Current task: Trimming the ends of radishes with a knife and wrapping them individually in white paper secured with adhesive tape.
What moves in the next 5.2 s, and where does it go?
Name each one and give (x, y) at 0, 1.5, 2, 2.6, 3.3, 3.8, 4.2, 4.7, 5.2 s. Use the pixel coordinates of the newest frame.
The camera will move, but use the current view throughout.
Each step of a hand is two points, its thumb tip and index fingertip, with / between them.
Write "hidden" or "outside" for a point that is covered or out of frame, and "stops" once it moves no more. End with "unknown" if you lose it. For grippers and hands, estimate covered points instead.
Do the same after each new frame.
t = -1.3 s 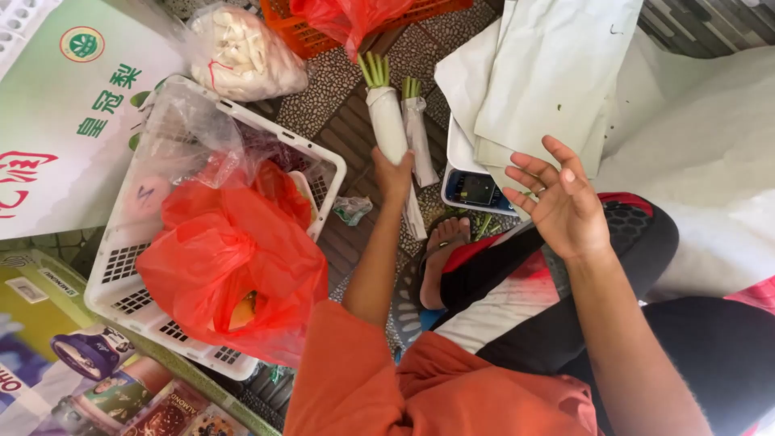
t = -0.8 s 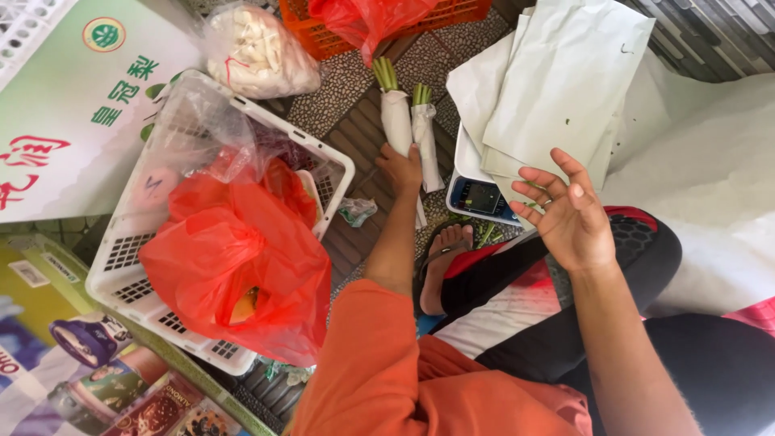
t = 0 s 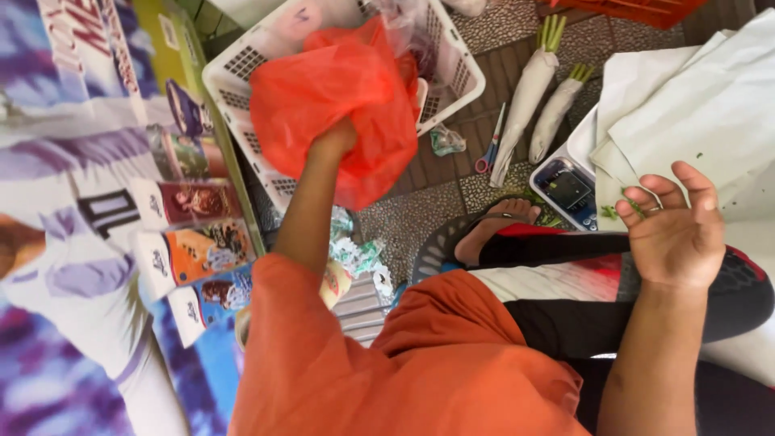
white radish with green stalks: hidden hidden hidden (262, 113) (342, 108) (651, 167) (739, 274) (692, 270) (749, 342)
green and clear utility knife: hidden hidden hidden hidden hidden (573, 321) (621, 328) (722, 344) outside
red plastic bag: (337, 111) (323, 107) (328, 104) (313, 100) (382, 101) stops
left hand: (371, 119)/(367, 125) (379, 63)/(381, 78) (351, 6)/(355, 27) (258, 88)/(257, 87) (306, 118)/outside (748, 75)/(764, 108) outside outside outside
right hand: (706, 201)/(684, 169) (706, 185)/(686, 160) (706, 188)/(689, 161) (709, 184)/(690, 155) outside (572, 263)/(565, 277) (557, 303)/(567, 302) (732, 318)/(690, 308) outside

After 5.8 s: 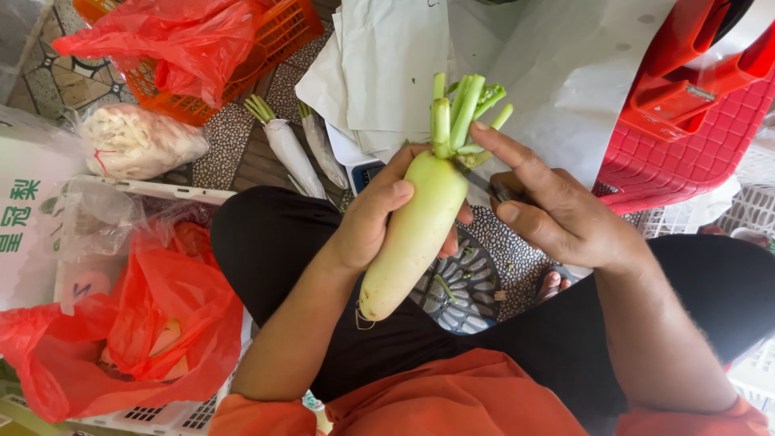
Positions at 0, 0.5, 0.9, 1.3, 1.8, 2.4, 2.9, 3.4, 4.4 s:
white radish with green stalks: (415, 230) (409, 237) (420, 235) (422, 228) (424, 229) (420, 189) (413, 186) (421, 185) (426, 175)
green and clear utility knife: (504, 196) (505, 198) (524, 208) (519, 208) (511, 210) (515, 256) (498, 228) (493, 263) (484, 275)
left hand: (411, 185)/(449, 153) (399, 175)/(453, 174) (416, 196)/(455, 163) (444, 213)/(450, 157) (447, 216)/(453, 160) (451, 209)/(428, 151) (429, 180)/(418, 139) (449, 184)/(413, 134) (439, 196)/(411, 130)
right hand: (507, 210)/(480, 133) (501, 208)/(482, 139) (528, 224)/(491, 165) (521, 222)/(520, 116) (516, 213)/(526, 109) (519, 279)/(481, 192) (499, 249)/(467, 201) (477, 205)/(464, 133) (468, 210)/(463, 133)

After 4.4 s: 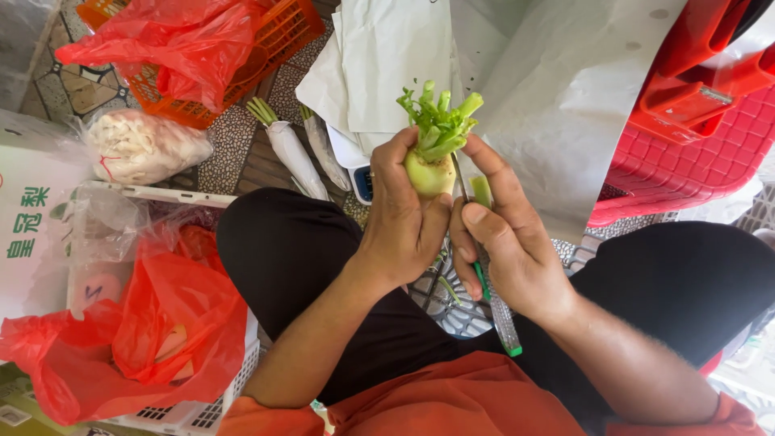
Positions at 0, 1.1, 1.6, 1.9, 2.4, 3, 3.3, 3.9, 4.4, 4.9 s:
white radish with green stalks: (430, 177) (434, 181) (440, 197) (446, 215) (438, 195) (442, 195) (431, 216) (419, 217) (426, 214) (428, 201)
green and clear utility knife: (490, 279) (482, 259) (490, 235) (505, 225) (537, 268) (525, 243) (506, 219) (503, 204) (500, 196) (529, 245)
left hand: (443, 198)/(414, 132) (445, 200)/(423, 131) (447, 203)/(430, 132) (441, 208)/(437, 133) (447, 206)/(431, 133) (442, 202)/(429, 128) (421, 198)/(428, 130) (419, 192)/(436, 130) (434, 193)/(438, 129) (438, 192)/(435, 125)
right hand: (473, 213)/(466, 134) (463, 208)/(456, 138) (470, 204)/(461, 139) (482, 203)/(466, 140) (513, 198)/(470, 133) (519, 171)/(477, 122) (490, 207)/(465, 137) (486, 204)/(475, 122) (487, 195)/(479, 125) (491, 191)/(468, 124)

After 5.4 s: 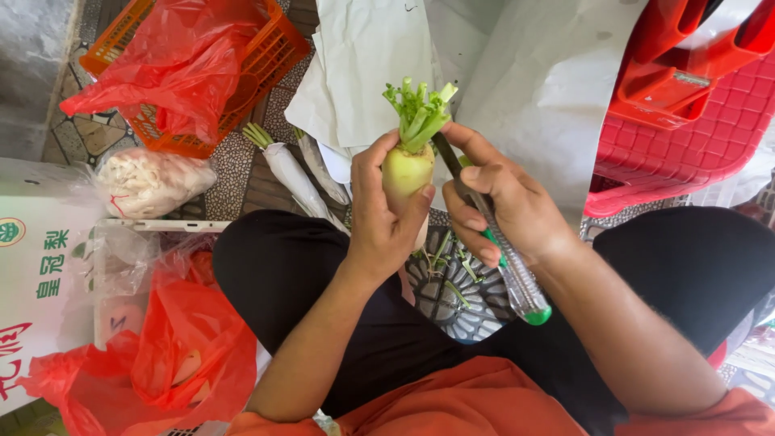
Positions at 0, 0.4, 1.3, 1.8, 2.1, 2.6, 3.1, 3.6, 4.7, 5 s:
white radish with green stalks: (409, 188) (410, 186) (171, 251) (142, 389) (192, 257) (234, 134) (245, 142) (271, 158) (303, 144) (300, 146)
green and clear utility knife: (496, 240) (481, 253) (480, 274) (451, 244) (473, 259) (480, 254) (451, 253) (409, 220) (430, 208) (438, 204)
left hand: (428, 190)/(396, 136) (428, 190)/(398, 135) (47, 242)/(90, 178) (81, 403)/(105, 364) (117, 255)/(156, 192) (183, 155)/(213, 104) (243, 135)/(235, 120) (280, 152)/(264, 134) (300, 145)/(292, 130) (305, 139)/(291, 127)
right hand: (472, 173)/(431, 128) (454, 171)/(430, 128) (427, 251)/(431, 226) (449, 238)/(432, 221) (445, 222)/(447, 227) (448, 242)/(449, 235) (408, 212)/(392, 181) (399, 168)/(392, 94) (427, 155)/(398, 101) (424, 146)/(410, 90)

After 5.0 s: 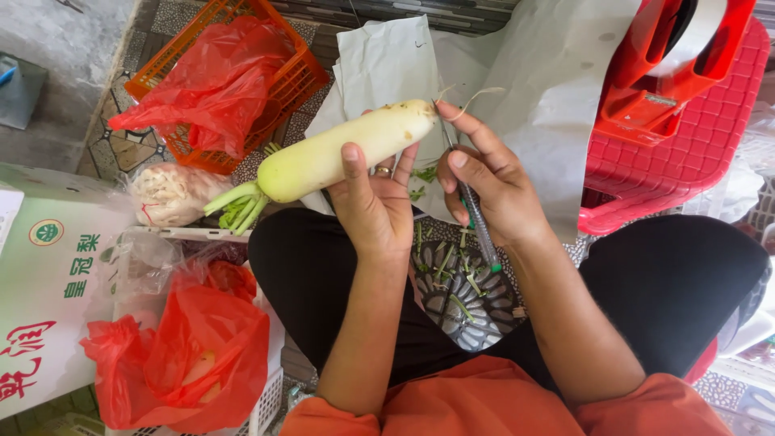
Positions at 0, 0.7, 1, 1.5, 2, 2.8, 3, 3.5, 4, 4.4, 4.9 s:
white radish with green stalks: (341, 150) (402, 130) (417, 146) (525, 97) (549, 70) (531, 92) (661, 52) (678, 84) (682, 76) stops
green and clear utility knife: (472, 203) (495, 252) (502, 267) (512, 287) stops
white paper sheet: (387, 73) (387, 73) (387, 73) (387, 73) (387, 73) (387, 73) (387, 73) (387, 73) (387, 73) (392, 94) (391, 82)
left hand: (348, 143)/(334, 133) (435, 161)/(396, 105) (401, 140)/(416, 118) (494, 124)/(502, 85) (524, 158)/(524, 122) (521, 125)/(529, 127) (461, 130)/(462, 135) (425, 169)/(428, 169) (432, 155)/(433, 159) (444, 149)/(421, 132) (398, 123)/(396, 116)
right hand: (458, 153)/(447, 102) (441, 261)/(438, 253) (454, 270)/(454, 256) (526, 104)/(519, 73) (520, 132)/(548, 56) (497, 113)/(566, 52) (580, 94)/(704, 26) (687, 92)/(713, 47) (682, 86)/(702, 48) (682, 85)/(700, 51) (677, 84)/(697, 52)

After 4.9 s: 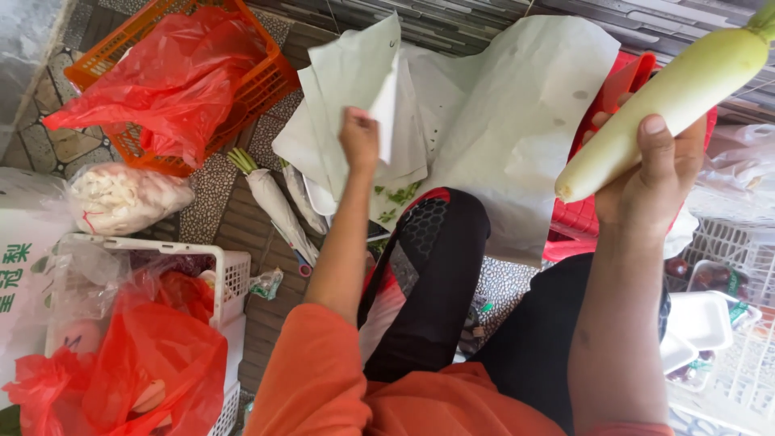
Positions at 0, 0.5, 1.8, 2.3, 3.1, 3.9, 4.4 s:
white radish with green stalks: (664, 111) (610, 150) (546, 236) (522, 218) (501, 232) stops
white paper sheet: (361, 87) (422, 115) (342, 308) (343, 425) outside outside outside
left hand: (368, 124)/(366, 116) (379, 154)/(394, 159) (406, 237)/(416, 231) (429, 235)/(431, 231) (481, 205)/(480, 204) (485, 196)/(482, 198) (483, 199)/(481, 200)
right hand: (654, 120)/(672, 86) (568, 210)/(580, 99) (564, 290)/(519, 221) (526, 267)/(497, 196) (487, 197)/(488, 194) (495, 187)/(493, 195) (480, 201)/(490, 196)

